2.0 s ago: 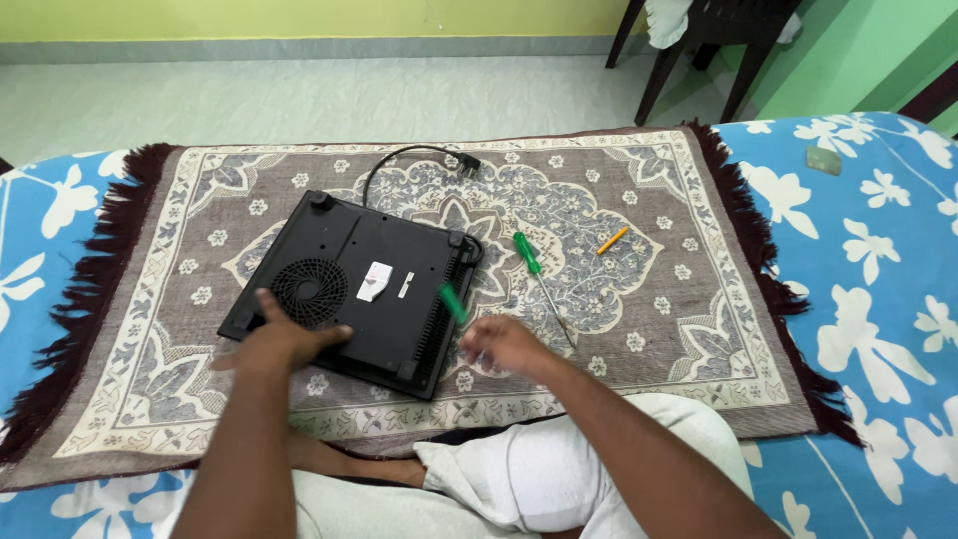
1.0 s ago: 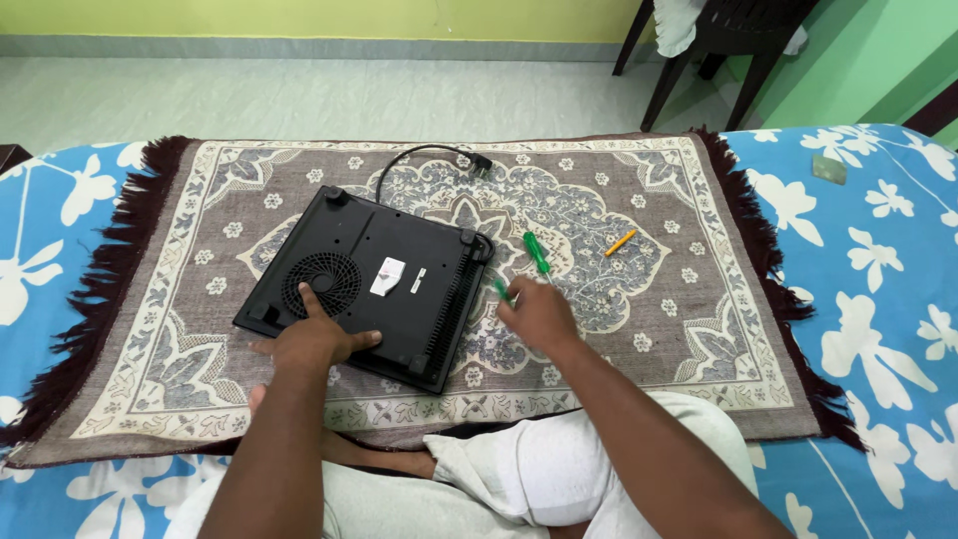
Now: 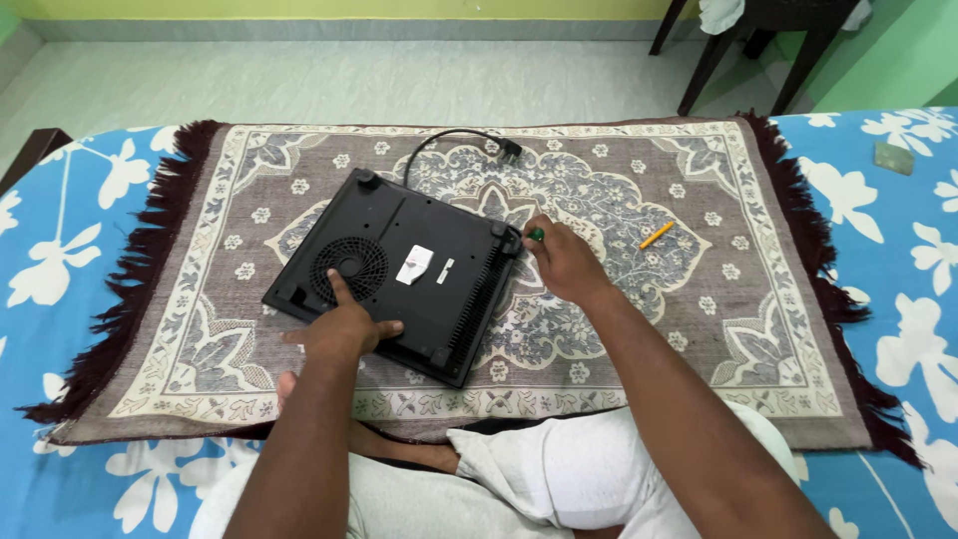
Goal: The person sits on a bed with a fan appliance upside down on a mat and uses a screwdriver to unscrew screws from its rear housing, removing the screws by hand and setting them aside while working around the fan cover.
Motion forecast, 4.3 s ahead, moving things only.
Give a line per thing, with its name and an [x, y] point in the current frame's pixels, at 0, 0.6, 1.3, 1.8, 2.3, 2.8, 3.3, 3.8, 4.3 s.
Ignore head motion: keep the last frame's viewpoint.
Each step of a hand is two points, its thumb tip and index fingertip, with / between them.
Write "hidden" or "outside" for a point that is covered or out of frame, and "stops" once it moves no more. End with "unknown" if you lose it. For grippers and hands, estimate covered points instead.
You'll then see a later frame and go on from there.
black appliance with fan vent and power cord: [392, 275] [409, 273] [426, 285] stops
green-handled screwdriver: [534, 235] [555, 238] [546, 284] [568, 284] [559, 286] [547, 292] [547, 298] [544, 293] [536, 298]
left hand: [401, 328]/[323, 271] [391, 313]/[328, 250] [384, 307]/[346, 236] [396, 308]/[376, 252] [398, 310]/[382, 253] [463, 289]/[462, 258] [546, 302]/[549, 291] [542, 294]/[542, 279] [555, 310]/[530, 293]
right hand: [525, 236]/[528, 232] [544, 243]/[551, 249] [535, 290]/[541, 296] [557, 289]/[560, 291] [546, 291]/[552, 293] [559, 296]/[541, 277] [537, 315]/[544, 291] [547, 304]/[534, 286] [536, 310]/[540, 299]

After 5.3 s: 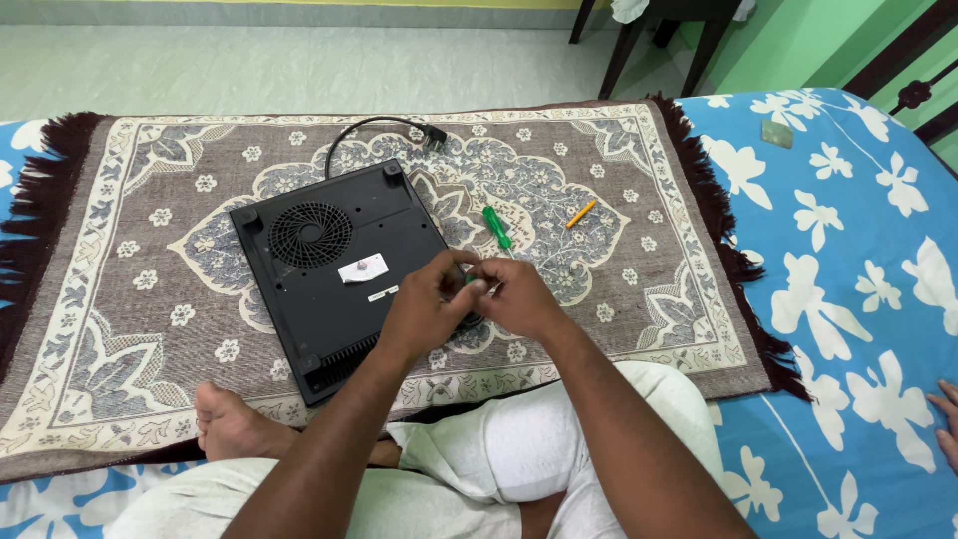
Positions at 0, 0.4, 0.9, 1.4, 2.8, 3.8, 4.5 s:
green-handled screwdriver: [470, 279] [465, 281] [478, 281] [468, 285] [496, 261] [448, 251] [447, 255]
left hand: [477, 288]/[471, 267] [479, 292]/[463, 266] [472, 287]/[477, 268] [484, 294]/[460, 279] [472, 286]/[478, 279] [417, 249]/[418, 246] [422, 249]/[424, 245]
right hand: [470, 294]/[471, 286] [468, 295]/[470, 283] [474, 300]/[465, 276] [471, 302]/[472, 282] [497, 261]/[497, 258] [482, 259]/[481, 256] [479, 262]/[477, 263]

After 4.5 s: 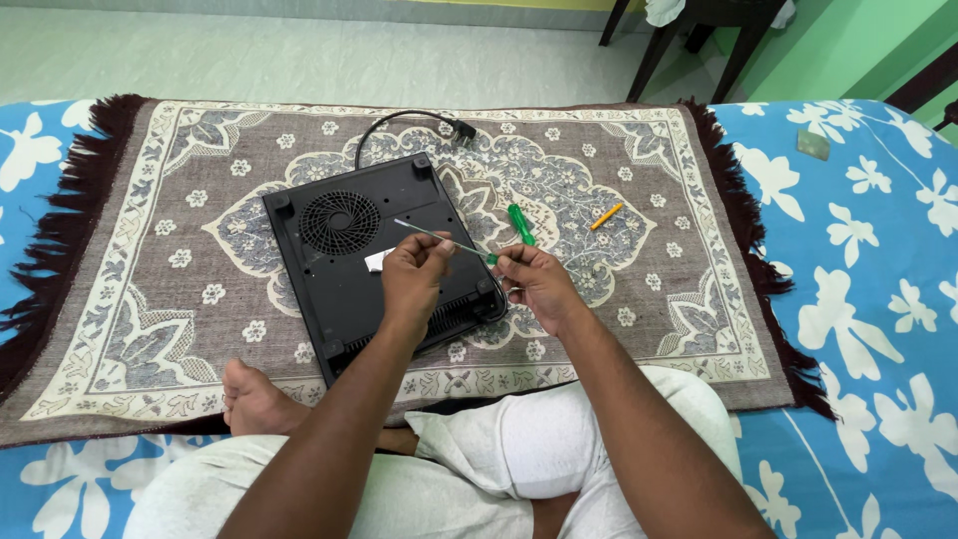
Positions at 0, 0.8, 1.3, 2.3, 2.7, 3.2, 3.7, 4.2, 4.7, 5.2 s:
green-handled screwdriver: [472, 250] [474, 258] [475, 261] [481, 274] [482, 279] [519, 278] [534, 287] [531, 288] stops
left hand: [447, 243]/[450, 239] [442, 239]/[444, 249] [447, 242]/[449, 251] [468, 262]/[465, 270] [470, 271]/[468, 279] [488, 288]/[476, 282] [464, 314]/[455, 264] unknown
right hand: [503, 259]/[501, 259] [491, 272]/[495, 262] [497, 263]/[494, 264] [493, 270]/[492, 274] [494, 275]/[496, 278] [510, 281]/[509, 278] [534, 297]/[532, 293] [530, 296]/[528, 295] [525, 298]/[523, 295] [521, 301]/[519, 296]

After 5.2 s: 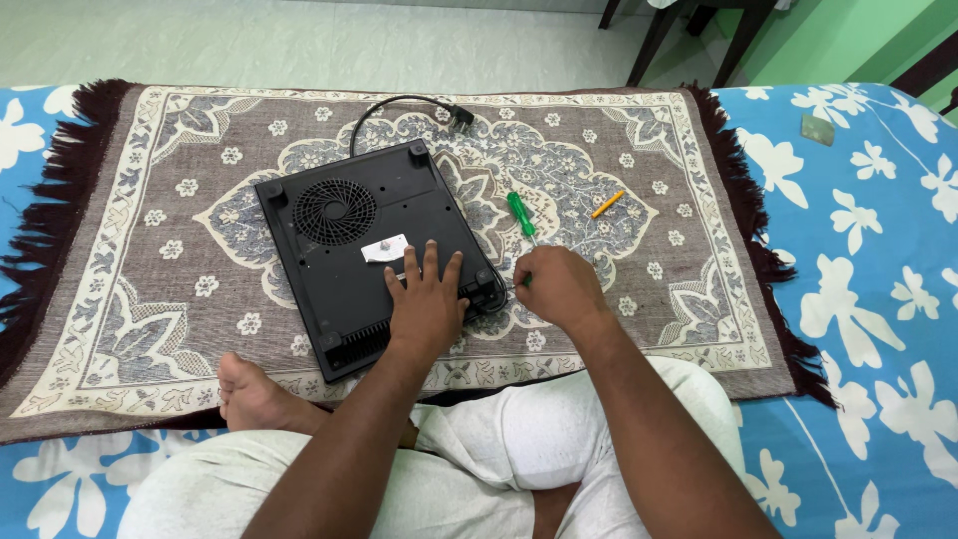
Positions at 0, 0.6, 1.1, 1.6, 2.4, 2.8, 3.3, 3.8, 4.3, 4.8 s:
green-handled screwdriver: [524, 280] [518, 265] [505, 248] [507, 252] [503, 263] [512, 255] [548, 247] [528, 263] [513, 266] [524, 261]
right hand: [521, 291]/[518, 285] [507, 278]/[510, 263] [491, 260]/[507, 261] [493, 261]/[501, 259] [484, 276]/[505, 269] [494, 258]/[512, 264] [560, 222]/[557, 235] [528, 248]/[531, 255] [504, 268]/[510, 268] [530, 241]/[530, 251]

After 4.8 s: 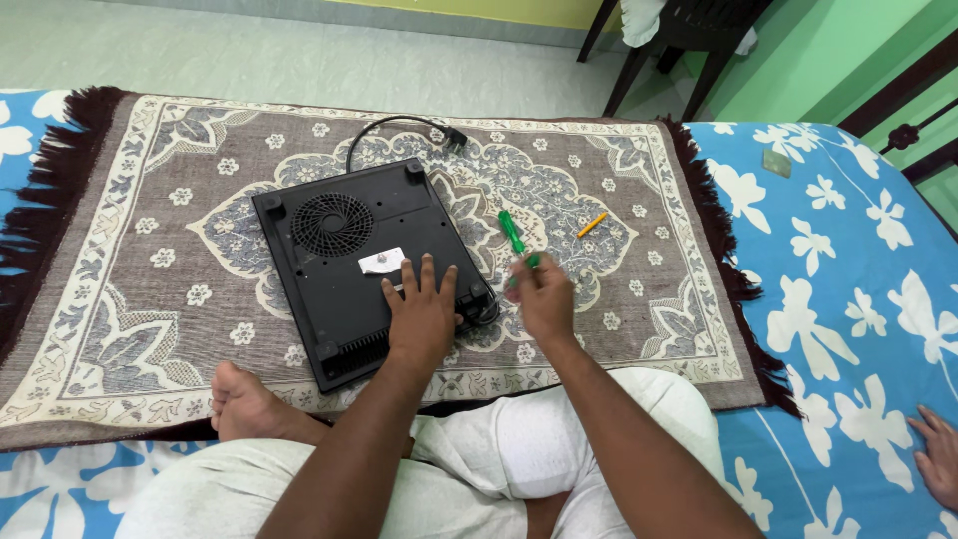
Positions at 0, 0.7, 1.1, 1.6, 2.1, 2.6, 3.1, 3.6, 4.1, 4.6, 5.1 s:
green-handled screwdriver: [518, 275] [559, 271] [570, 312] stops
left hand: [459, 319]/[450, 265] [462, 343]/[458, 269] [475, 320]/[481, 276] [482, 303]/[480, 287] [482, 317]/[478, 285] [486, 330]/[491, 308] [488, 331]/[485, 312] [491, 322]/[487, 303] [481, 339]/[481, 305] [476, 334]/[474, 281] [474, 335]/[473, 284]
right hand: [520, 257]/[520, 267] [562, 260]/[572, 255] [508, 301]/[503, 294] [497, 327]/[496, 325] [501, 317]/[497, 323] [499, 315]/[496, 320] [495, 314]/[493, 321] [496, 323]/[493, 319] [498, 322]/[495, 316] [494, 313]/[496, 316] [491, 313]/[492, 317]

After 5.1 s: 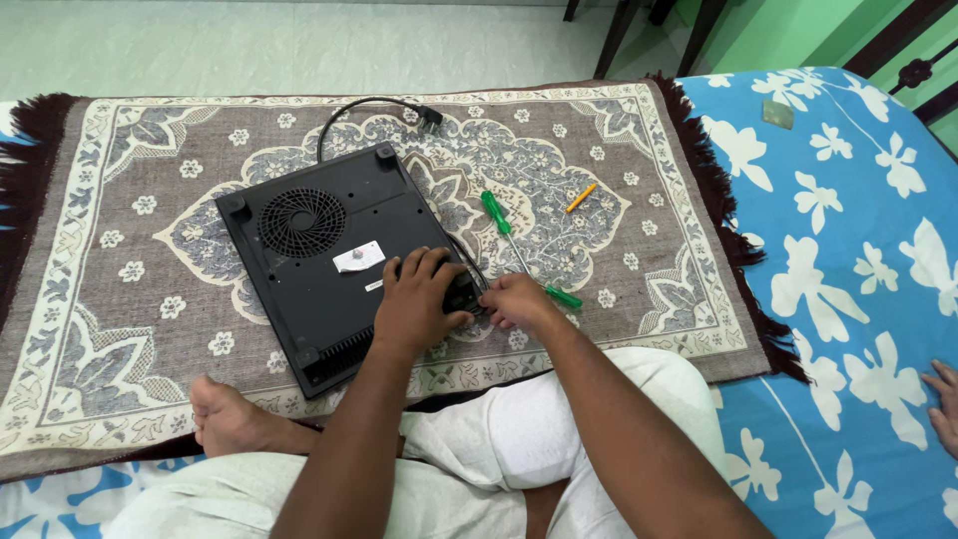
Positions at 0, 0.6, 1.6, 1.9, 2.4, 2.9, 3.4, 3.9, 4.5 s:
green-handled screwdriver: [555, 295] [555, 295] [555, 295] [547, 293] [534, 290] [521, 286] [510, 273] [473, 275] [468, 275]
left hand: [464, 324]/[459, 271] [286, 291]/[238, 278] [317, 320]/[287, 313] [320, 316]/[260, 261] [408, 324]/[421, 276] [408, 327]/[424, 279] [412, 325]/[424, 277] [443, 301]/[442, 265] [408, 291]/[414, 292]
right hand: [484, 297]/[485, 302] [460, 276]/[467, 266] [461, 286]/[471, 273] [486, 265]/[491, 259] [550, 293]/[553, 283] [516, 296]/[512, 288] [498, 285]/[505, 275] [488, 270]/[480, 266] [482, 277]/[472, 269]

